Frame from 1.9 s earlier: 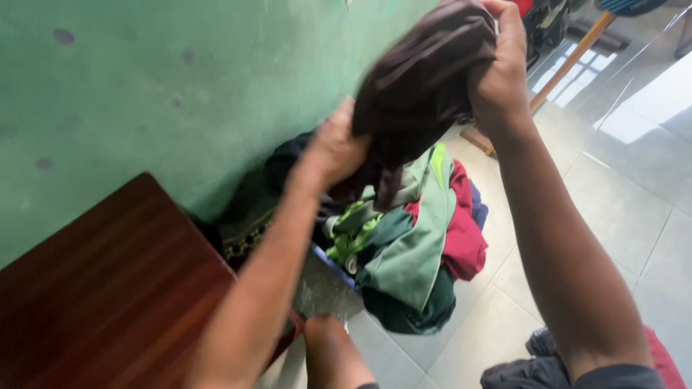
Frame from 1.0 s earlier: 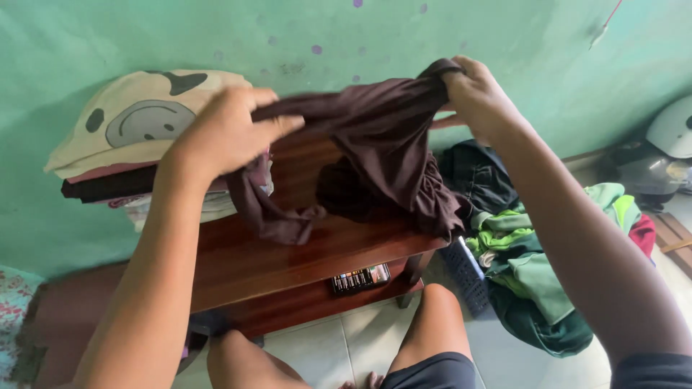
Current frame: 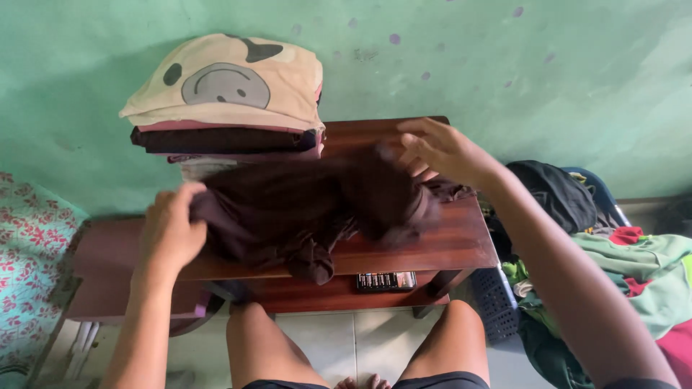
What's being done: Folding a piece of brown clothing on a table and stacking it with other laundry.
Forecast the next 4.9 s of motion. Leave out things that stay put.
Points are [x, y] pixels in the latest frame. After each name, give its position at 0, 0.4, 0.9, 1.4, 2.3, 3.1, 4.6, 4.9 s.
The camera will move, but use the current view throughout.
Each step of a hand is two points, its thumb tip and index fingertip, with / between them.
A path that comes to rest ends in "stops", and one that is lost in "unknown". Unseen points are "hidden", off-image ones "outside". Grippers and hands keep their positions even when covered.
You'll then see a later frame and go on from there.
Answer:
dark brown garment: [314, 207] [329, 223] [328, 203] [324, 203] [321, 198] [320, 208] [331, 196] [338, 207]
left hand: [203, 211]/[198, 183] [344, 228]/[339, 185] [161, 207]/[168, 194] [281, 208]/[278, 196] [325, 222]/[309, 191] [220, 166]/[219, 168] [295, 226]/[303, 222] [289, 201]/[280, 198]
right hand: [406, 145]/[402, 125] [435, 150]/[432, 149] [454, 97]/[454, 100] [421, 125]/[425, 103] [387, 205]/[376, 191] [454, 188]/[443, 173] [349, 131]/[346, 131] [360, 143]/[355, 137]

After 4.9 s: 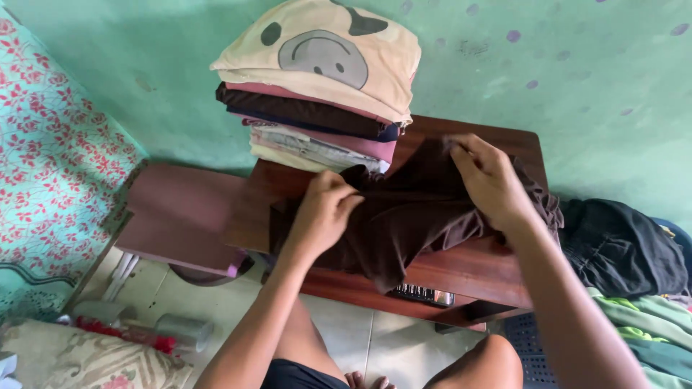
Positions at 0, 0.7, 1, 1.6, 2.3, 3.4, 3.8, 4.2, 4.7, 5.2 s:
dark brown garment: [411, 214] [426, 214] [446, 220] [423, 236] [395, 217] [395, 216] [389, 220] [387, 214] [386, 222] [410, 219]
left hand: [361, 195]/[353, 190] [367, 200]/[374, 187] [289, 174]/[292, 158] [391, 247]/[396, 242] [358, 187]/[343, 158] [231, 152]/[226, 170] [373, 211]/[363, 188] [322, 178]/[326, 179] [362, 202]/[350, 185] [334, 151]/[334, 143]
right hand: [453, 150]/[446, 142] [528, 175]/[509, 183] [616, 165]/[614, 167] [490, 184]/[483, 179] [447, 199]/[446, 179] [528, 172]/[520, 170] [431, 219]/[437, 199] [483, 188]/[476, 186] [481, 195]/[479, 194] [555, 125]/[535, 136]

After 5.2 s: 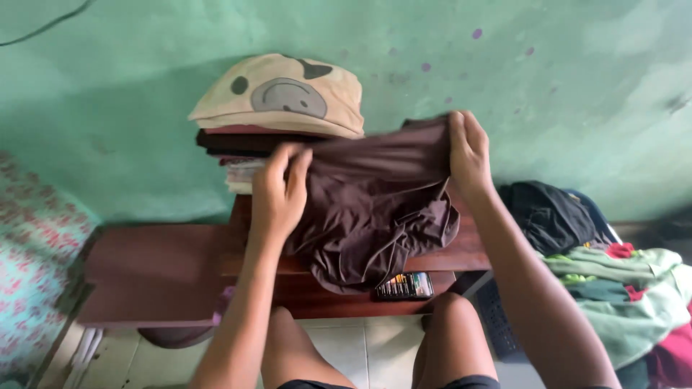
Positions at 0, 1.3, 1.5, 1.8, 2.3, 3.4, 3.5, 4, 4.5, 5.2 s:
dark brown garment: [373, 200] [397, 223] [389, 219] [390, 214] [390, 211] [397, 213] [397, 213] [388, 219] [396, 215] [396, 217]
left hand: [308, 154]/[306, 150] [380, 172]/[378, 176] [377, 169]/[376, 178] [374, 203]/[374, 206] [404, 195]/[397, 186] [413, 206]/[392, 190] [409, 212]/[396, 201] [377, 177]/[374, 196] [415, 201]/[393, 186] [380, 166]/[384, 171]
right hand: [454, 116]/[445, 126] [431, 159]/[449, 150] [405, 207]/[406, 212] [446, 169]/[444, 165] [427, 192]/[416, 162] [432, 169]/[424, 176] [435, 165]/[429, 167] [412, 214]/[407, 211] [443, 175]/[433, 178] [419, 201]/[414, 187]

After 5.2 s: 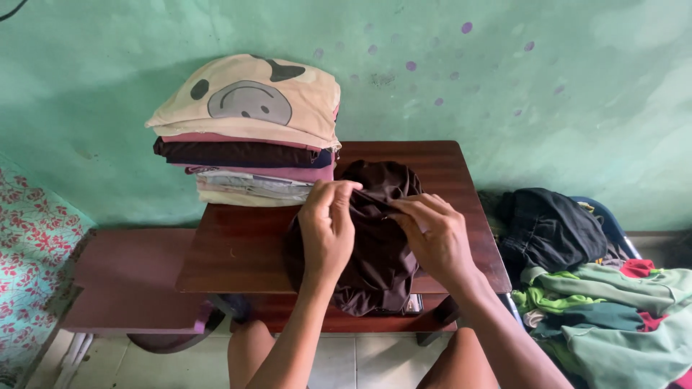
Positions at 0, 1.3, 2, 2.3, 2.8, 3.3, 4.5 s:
left hand: [349, 182]/[357, 186] [375, 227]/[376, 224] [343, 195]/[351, 207] [369, 210]/[369, 204] [285, 198]/[276, 187] [375, 206]/[379, 197] [378, 213]/[368, 195]
right hand: [399, 219]/[393, 204] [432, 185]/[424, 179] [420, 218]/[405, 208] [396, 225]/[400, 222] [450, 190]/[449, 196] [406, 201]/[398, 199] [405, 194]/[404, 190]

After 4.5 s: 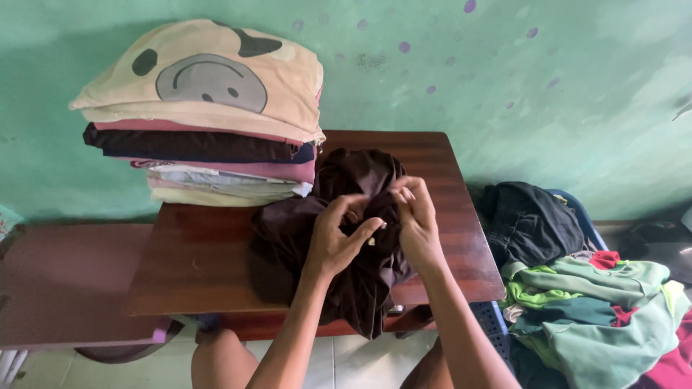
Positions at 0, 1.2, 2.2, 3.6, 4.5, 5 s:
dark brown garment: [351, 240] [359, 240] [367, 244] [410, 275] [487, 279] [381, 351]
left hand: [373, 219]/[360, 197] [372, 211]/[369, 209] [361, 215]/[357, 201] [414, 261]/[426, 233] [387, 245]/[387, 228] outside/[45, 290]
right hand: [400, 194]/[400, 190] [381, 215]/[379, 212] [508, 183]/[492, 187] [408, 267]/[404, 216] [620, 163]/[565, 156] [402, 282]/[369, 258]

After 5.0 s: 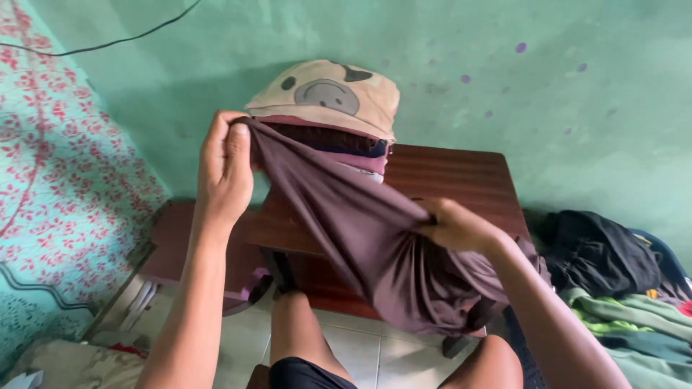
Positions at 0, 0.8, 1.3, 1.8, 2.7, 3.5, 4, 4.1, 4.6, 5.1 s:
dark brown garment: [395, 243] [449, 250] [444, 254] [442, 269] [423, 252] [410, 236] [429, 229] [428, 232] [405, 255] [424, 238]
left hand: [250, 125]/[268, 130] [429, 206]/[417, 200] [425, 228]/[426, 221] [415, 215]/[408, 184] [428, 226]/[415, 202] [410, 151]/[404, 153] [412, 171]/[411, 170] [396, 157]/[398, 156] [408, 161]/[409, 164] [406, 172]/[402, 179]
right hand: [424, 233]/[402, 211] [548, 167]/[541, 162] [489, 185]/[479, 169] [447, 192]/[444, 201] [448, 167]/[449, 158] [424, 194]/[427, 194] [473, 144]/[468, 159] [458, 163]/[466, 164] [409, 237]/[407, 219] [498, 147]/[495, 151]

